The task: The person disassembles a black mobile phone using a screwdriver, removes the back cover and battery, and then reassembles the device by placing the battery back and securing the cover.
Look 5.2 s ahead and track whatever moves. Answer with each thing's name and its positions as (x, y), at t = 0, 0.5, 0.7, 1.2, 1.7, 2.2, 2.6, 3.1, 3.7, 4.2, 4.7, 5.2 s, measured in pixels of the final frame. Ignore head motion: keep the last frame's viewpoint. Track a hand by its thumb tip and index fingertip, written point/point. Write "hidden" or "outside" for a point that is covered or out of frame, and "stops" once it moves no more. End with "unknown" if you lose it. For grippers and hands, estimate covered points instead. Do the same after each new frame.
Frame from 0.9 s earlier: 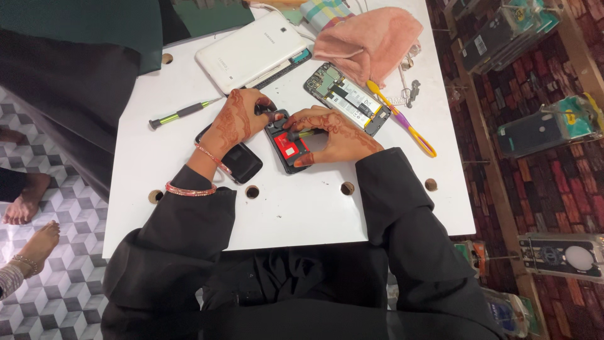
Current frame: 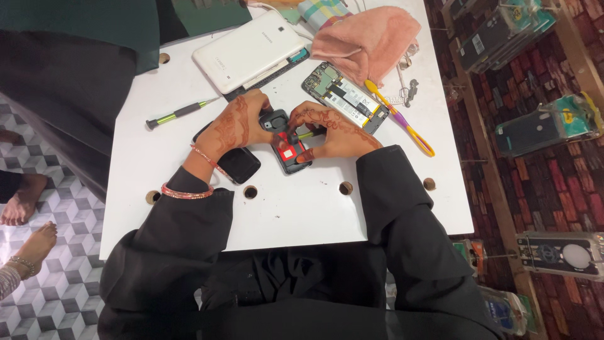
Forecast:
green and black screwdriver: (310, 135) (311, 139) (312, 138) (334, 100) (321, 110) (322, 101) (326, 88) (314, 87) (313, 108) (315, 104) (311, 105) (327, 86)
left hand: (279, 143)/(263, 113) (284, 153)/(269, 113) (283, 151)/(269, 113) (283, 158)/(277, 112) (279, 158)/(279, 123) (295, 164)/(274, 121) (292, 162)/(271, 104) (261, 98)/(268, 88) (263, 99)/(268, 96) (262, 97)/(265, 96) (257, 104)/(266, 93) (274, 97)/(272, 98)
right hand: (303, 165)/(292, 136) (302, 158)/(300, 134) (301, 157)/(306, 133) (325, 107)/(325, 112) (318, 100)/(313, 111) (319, 96)/(312, 97) (319, 93)/(324, 83) (313, 94)/(306, 83) (308, 106)/(308, 108) (316, 94)/(311, 105) (310, 96)/(307, 106) (318, 90)/(311, 83)

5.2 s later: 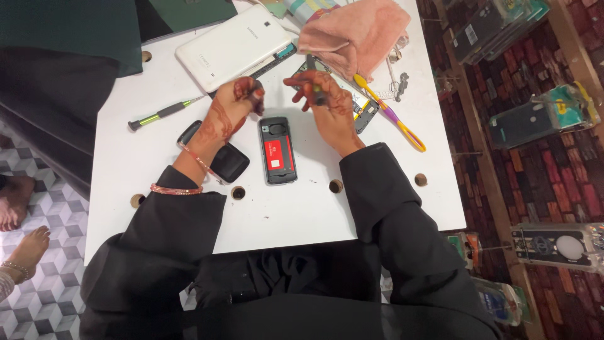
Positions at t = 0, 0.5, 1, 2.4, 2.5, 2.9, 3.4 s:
green and black screwdriver: (314, 81) (305, 88) (307, 70) (302, 70) (300, 70) (294, 86) (295, 91)
left hand: (261, 93)/(259, 95) (277, 108)/(283, 107) (275, 109)/(285, 96) (287, 110)/(288, 105) (287, 108)/(287, 104) (278, 138)/(265, 111) (278, 144)/(266, 113)
right hand: (305, 86)/(298, 78) (285, 109)/(288, 99) (306, 97)/(299, 87) (288, 109)/(301, 97) (289, 108)/(302, 97) (293, 116)/(292, 103) (291, 120)/(291, 110)

